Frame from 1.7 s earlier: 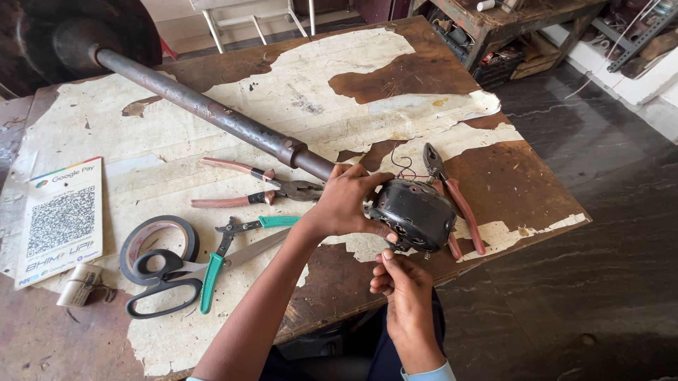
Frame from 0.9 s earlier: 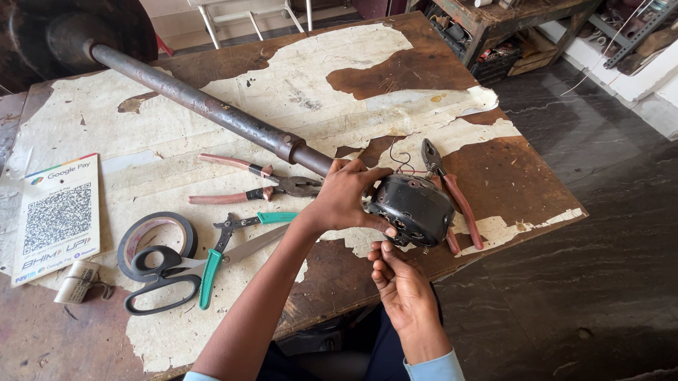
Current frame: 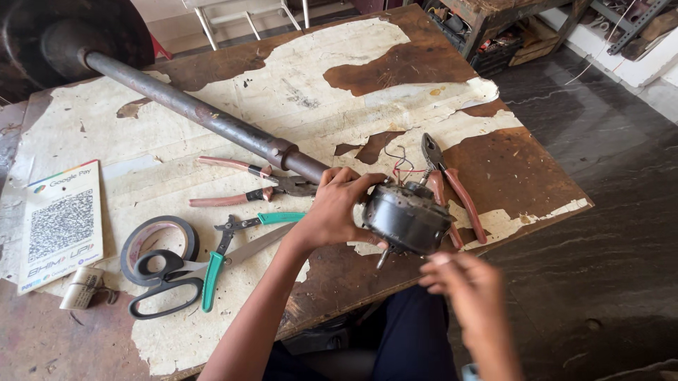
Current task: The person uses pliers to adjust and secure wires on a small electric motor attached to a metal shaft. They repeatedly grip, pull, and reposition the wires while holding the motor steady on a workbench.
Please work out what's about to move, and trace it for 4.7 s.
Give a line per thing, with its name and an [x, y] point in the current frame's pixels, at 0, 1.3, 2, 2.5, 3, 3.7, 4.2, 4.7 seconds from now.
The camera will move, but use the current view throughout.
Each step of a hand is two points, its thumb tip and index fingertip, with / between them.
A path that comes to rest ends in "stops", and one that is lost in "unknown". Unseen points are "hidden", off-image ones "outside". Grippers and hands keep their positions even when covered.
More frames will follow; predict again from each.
black fan motor on metal pole stand: [407, 219] [399, 230] [399, 227] [397, 224] [391, 220] stops
combination pliers with red handles: [445, 181] [466, 193] [460, 193] [453, 178] [441, 112] [443, 66] [415, 99] [403, 109]
left hand: [386, 248]/[384, 175] [374, 191]/[380, 184] [383, 191]/[379, 189] [373, 184]/[383, 189] [404, 151]/[390, 119] [360, 145]/[367, 139] [385, 163]/[398, 161] [384, 164]/[393, 165]
right hand: [440, 259]/[431, 257] [473, 223]/[515, 186] [505, 239]/[527, 197] [490, 215]/[516, 182] [485, 100]/[518, 71] [479, 46]/[483, 7] [428, 60]/[424, 35] [404, 47]/[413, 46]

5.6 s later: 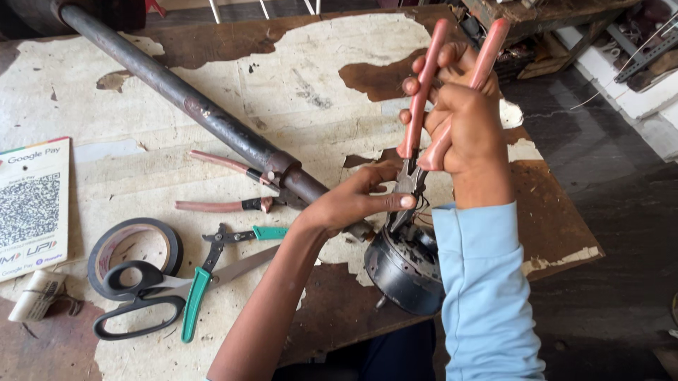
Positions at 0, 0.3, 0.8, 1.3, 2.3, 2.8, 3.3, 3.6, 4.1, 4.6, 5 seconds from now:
combination pliers with red handles: [429, 138] [423, 144] [443, 133] [458, 133] [453, 91] [456, 74] [452, 92] [481, 78] [460, 146] [452, 147] [437, 144]
left hand: [412, 205]/[403, 172] [410, 201]/[415, 170] [427, 171]/[440, 161] [432, 159]/[445, 147] outside [512, 318]/[490, 310] [504, 348]/[496, 346] [423, 250]/[444, 234] [418, 178]/[420, 175] [426, 170]/[426, 190] [416, 175]/[426, 196]
right hand: [432, 100]/[443, 66] [437, 107]/[452, 76] [452, 85]/[448, 37] [465, 77]/[487, 36] [484, 39]/[501, 28] outside/[506, 2] [463, 47]/[458, 25] [519, 12]/outside [474, 88]/[474, 53] [464, 85]/[477, 62] [448, 86]/[455, 75]

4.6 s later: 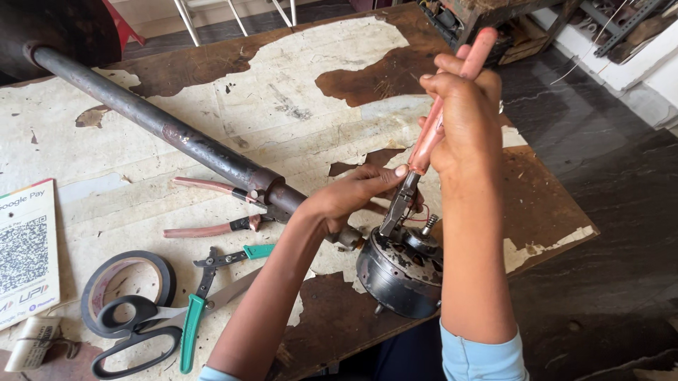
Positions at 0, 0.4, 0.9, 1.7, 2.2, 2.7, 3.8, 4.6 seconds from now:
combination pliers with red handles: [428, 143] [412, 142] [410, 144] [399, 142] [400, 136] [408, 142] [401, 133] [414, 134]
left hand: [404, 169]/[410, 188] [395, 176]/[410, 194] [394, 176]/[410, 193] [393, 186]/[408, 191] [403, 178]/[404, 168] [415, 177]/[415, 162] [404, 139]/[418, 147] [413, 126]/[420, 152]
right hand: [430, 81]/[442, 57] [415, 84]/[422, 72] [410, 81]/[421, 78] [387, 96]/[394, 54] [398, 89]/[398, 56] [403, 89]/[418, 55] [393, 82]/[393, 49] [417, 94]/[431, 70]

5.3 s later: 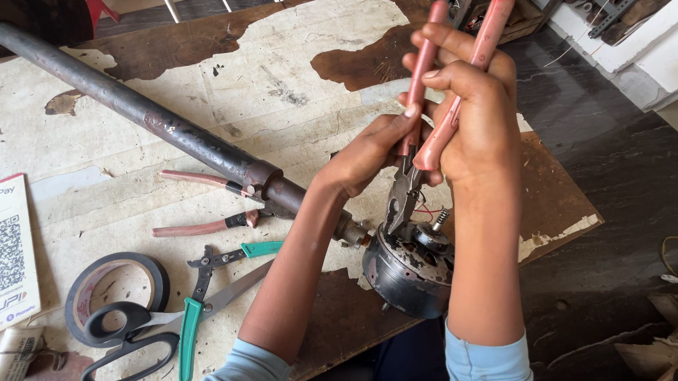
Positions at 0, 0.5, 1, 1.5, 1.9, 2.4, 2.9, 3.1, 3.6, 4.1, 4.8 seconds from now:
black fan motor on metal pole stand: [409, 271] [409, 271] [409, 271] [409, 271] [409, 271] [409, 271] [409, 271] [409, 271] [396, 256] [412, 253] [408, 244]
combination pliers with red handles: [429, 132] [533, 112] [418, 145] [415, 162] stops
left hand: [416, 105]/[412, 148] [383, 221]/[386, 167] [386, 240]/[396, 214] [395, 224]/[387, 228] [407, 199]/[379, 220] [395, 212]/[388, 225] [394, 162]/[393, 170] [393, 163]/[393, 163] [393, 199]/[398, 201] [411, 183]/[420, 185] [423, 196]/[433, 189]
right hand: [436, 79]/[421, 31] [575, 68]/[600, 26] [382, 137]/[374, 99] [384, 145]/[382, 147] [377, 151]/[376, 156] [384, 150]/[384, 160] [392, 156]/[379, 147] [395, 162]/[394, 154] [366, 277]/[364, 227] [384, 212]/[412, 186] [380, 278]/[384, 209]

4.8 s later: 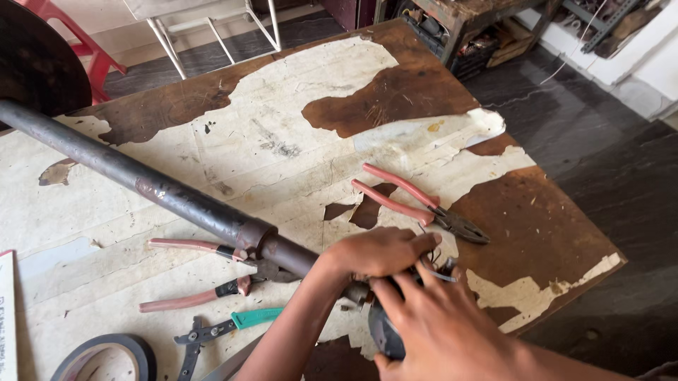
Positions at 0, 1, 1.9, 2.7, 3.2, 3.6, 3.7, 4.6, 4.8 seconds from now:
black fan motor on metal pole stand: [411, 315] [424, 225] [419, 181] [419, 181] [414, 183] [423, 177] stops
left hand: [424, 258]/[435, 246] [438, 148]/[428, 168] [391, 126]/[380, 136] [391, 120]/[381, 131] [394, 112]/[386, 131] [394, 111]/[385, 128] [395, 111]/[385, 129] [400, 117]/[392, 118] [396, 112]/[388, 133]
right hand: [382, 356]/[382, 274] [406, 257]/[399, 202] [400, 158]/[407, 151] [392, 159]/[401, 156] [395, 159]/[412, 152] [397, 153]/[397, 146] [394, 155]/[400, 142] [394, 161]/[404, 159] [394, 156]/[391, 155]

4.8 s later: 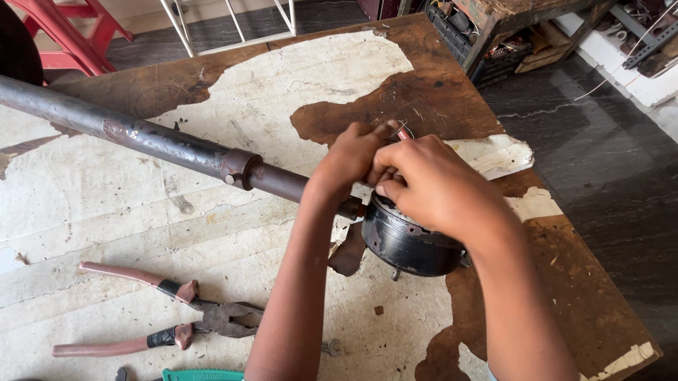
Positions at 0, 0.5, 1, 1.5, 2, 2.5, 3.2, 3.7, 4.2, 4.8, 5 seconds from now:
black fan motor on metal pole stand: [411, 233] [410, 233] [412, 229] [410, 229] [417, 229] [416, 227] [421, 222] [413, 229] [413, 230] [409, 231] [418, 232]
combination pliers with red handles: [406, 137] [406, 137] [406, 137] [406, 137] [409, 160] [439, 145] [478, 78] [437, 76] [416, 67] [446, 85] [400, 71]
left hand: [390, 124]/[381, 147] [387, 120]/[385, 149] [387, 118]/[382, 147] [385, 118]/[382, 146] [378, 190]/[385, 184] [383, 193]/[387, 184] [380, 180]/[387, 177] [381, 172]/[385, 177] [377, 170]/[383, 166] [371, 163]/[386, 163] [374, 148]/[384, 151]
right hand: [377, 190]/[374, 187] [383, 189]/[397, 191] [390, 184]/[400, 186] [389, 190]/[396, 196] [422, 174]/[406, 152] [426, 152]/[438, 133] [499, 24]/outside [441, 20]/outside [438, 26]/outside [477, 24]/outside [405, 8]/outside

